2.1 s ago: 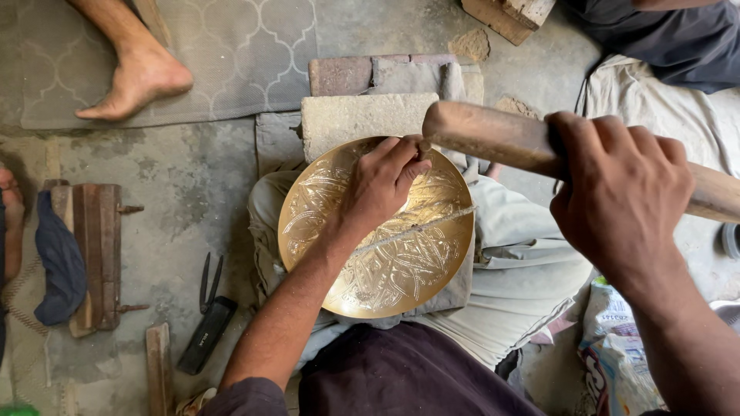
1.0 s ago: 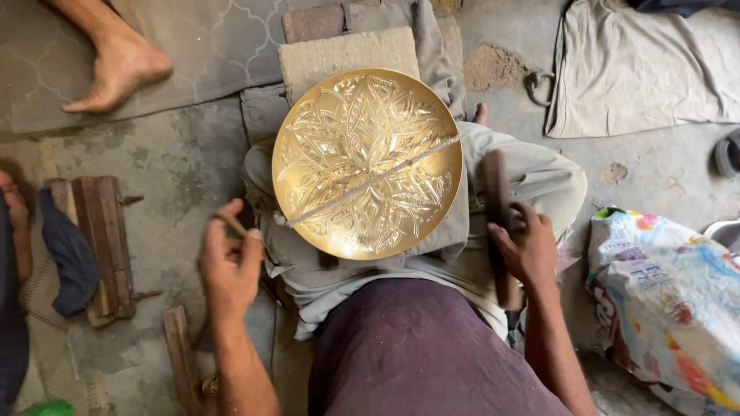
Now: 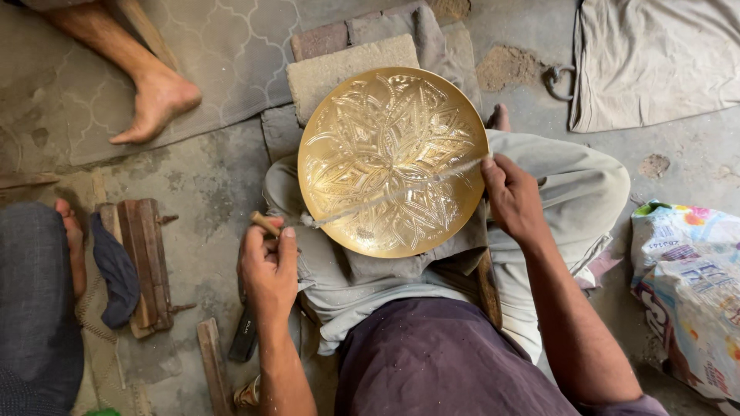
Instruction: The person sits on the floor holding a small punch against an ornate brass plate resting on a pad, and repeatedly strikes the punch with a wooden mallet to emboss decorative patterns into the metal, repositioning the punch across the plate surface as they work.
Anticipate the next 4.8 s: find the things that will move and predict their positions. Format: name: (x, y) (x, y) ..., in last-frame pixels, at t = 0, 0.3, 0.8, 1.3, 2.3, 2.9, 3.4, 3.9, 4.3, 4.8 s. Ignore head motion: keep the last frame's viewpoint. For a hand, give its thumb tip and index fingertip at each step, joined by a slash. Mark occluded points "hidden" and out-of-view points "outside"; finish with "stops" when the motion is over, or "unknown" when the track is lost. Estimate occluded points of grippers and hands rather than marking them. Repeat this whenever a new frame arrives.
engraved brass plate: (393, 163) (410, 171) (418, 186) (389, 169) stops
small metal punch: (266, 225) (306, 225) (323, 193) (326, 156) (359, 130) (362, 124) hidden hidden hidden (376, 91)
wooden mallet stick: (489, 289) (489, 289) (489, 289) (506, 280) outside (442, 41) (432, 61) (427, 58) (442, 49) (422, 52)
left hand: (289, 230)/(281, 223) (323, 236)/(311, 224) (330, 206)/(317, 181) (361, 165)/(337, 149) (372, 99)/(365, 92) (370, 92)/(365, 96) (376, 99)/(369, 96) (378, 97)/(371, 90) (386, 92)/(379, 95) (392, 92)/(380, 86)
right hand: (487, 160)/(479, 166) (511, 143)/(499, 133) (509, 143)/(498, 139) (477, 222)/(489, 197) (456, 47)/(431, 16) (513, 56)/(500, 51) (507, 71)/(510, 70) (514, 70)/(505, 66) (516, 67)/(521, 68) (517, 67)/(520, 67)

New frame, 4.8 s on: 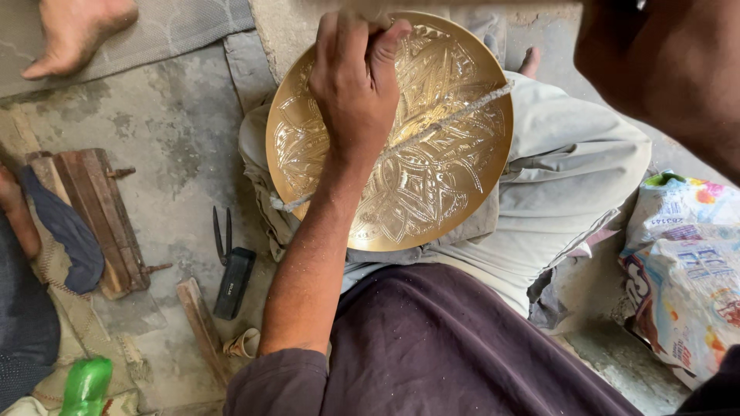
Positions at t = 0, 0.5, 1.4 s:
wooden mallet stick: (486, 2) (388, 6) (687, 63)
left hand: (401, 32)/(383, 17) (411, 22)/(396, 4) (373, 10)/(365, 20)
right hand: (600, 10)/(603, 9) (612, 9)/(612, 8) (638, 82)/(635, 79)

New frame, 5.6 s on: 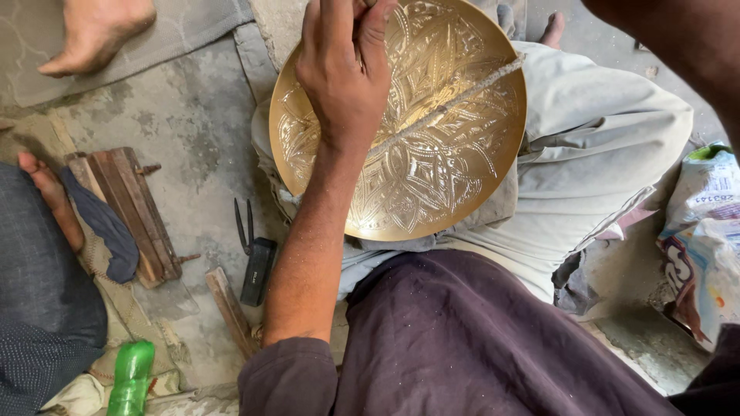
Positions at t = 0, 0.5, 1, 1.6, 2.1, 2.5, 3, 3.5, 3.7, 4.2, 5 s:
small metal punch: hidden hidden hidden (330, 41) (345, 52) (308, 24) outside outside outside outside outside
wooden mallet stick: hidden hidden hidden (626, 153) (608, 145) (609, 135) (646, 83) (610, 9) (603, 14) outside outside
left hand: (385, 8)/outside (397, 2)/outside (408, 12)/outside (361, 52)/(345, 34) (376, 66)/(359, 44) (353, 34)/(324, 12) (408, 1)/outside outside outside outside outside

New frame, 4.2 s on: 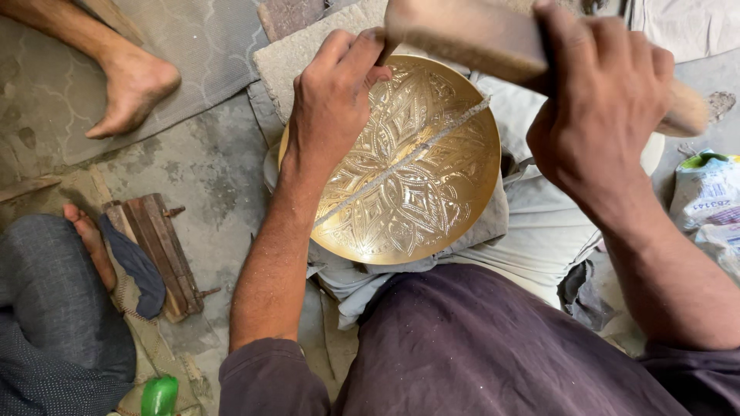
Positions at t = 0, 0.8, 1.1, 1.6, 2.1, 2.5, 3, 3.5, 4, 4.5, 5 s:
small metal punch: (385, 53) (349, 59) (356, 61) (362, 54) (376, 57) (395, 39) (401, 37) (370, 51) (422, 49) stops
wooden mallet stick: (543, 60) (583, 5) (482, 1) outside (551, 3) outside (553, 17) (573, 46) (576, 42) (603, 41) (588, 43)
left hand: (384, 63)/(388, 35) (371, 67)/(355, 61) (375, 63)/(360, 55) (378, 60)/(360, 49) (387, 63)/(373, 43) (388, 57)/(392, 31) (386, 54)/(399, 31) (375, 64)/(369, 45) (409, 63)/(420, 33) (403, 60)/(423, 38) (410, 69)/(418, 45)
right hand: (560, 70)/(555, 18) (620, 49)/outside (587, 22)/outside outside (587, 16)/outside (603, 47)/outside (578, 46)/outside (597, 53)/(571, 10) (600, 74)/(600, 34) (574, 69)/(588, 11) (576, 77)/(596, 14)

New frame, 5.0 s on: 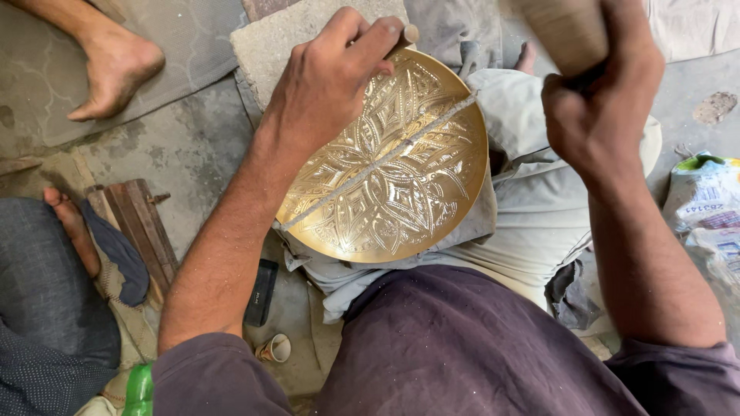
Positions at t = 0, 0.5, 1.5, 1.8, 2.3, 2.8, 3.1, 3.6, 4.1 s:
small metal punch: (404, 40) (400, 41) (395, 45) (385, 46) (384, 47) (382, 48) (381, 47) (376, 51) (371, 52)
wooden mallet stick: (575, 40) (548, 51) (576, 35) (553, 26) (591, 40) (592, 46) (577, 51) (583, 48) (577, 41)
left hand: (389, 61)/(396, 35) (382, 59)/(392, 36) (386, 65)/(388, 40) (381, 65)/(385, 38) (380, 65)/(381, 39) (375, 65)/(378, 41) stops
right hand: (562, 76)/(583, 10) (567, 72)/(561, 22) (574, 67)/(568, 18) (581, 54)/(575, 9) (580, 70)/(580, 20) (576, 70)/(586, 22) (569, 71)/(568, 24) (568, 77)/(573, 41) (560, 69)/(558, 36)

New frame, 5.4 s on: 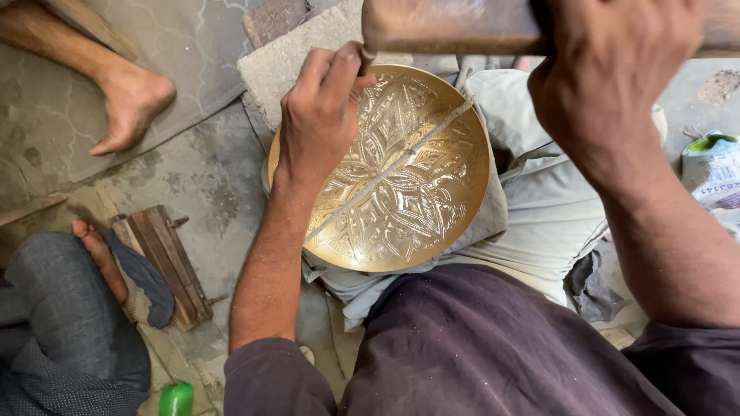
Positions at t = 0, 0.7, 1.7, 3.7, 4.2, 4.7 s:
wooden mallet stick: (543, 25) (592, 22) (518, 18) hidden hidden hidden
right hand: (590, 44)/(562, 21) (578, 46)/(573, 26) (578, 21)/(546, 5) unknown

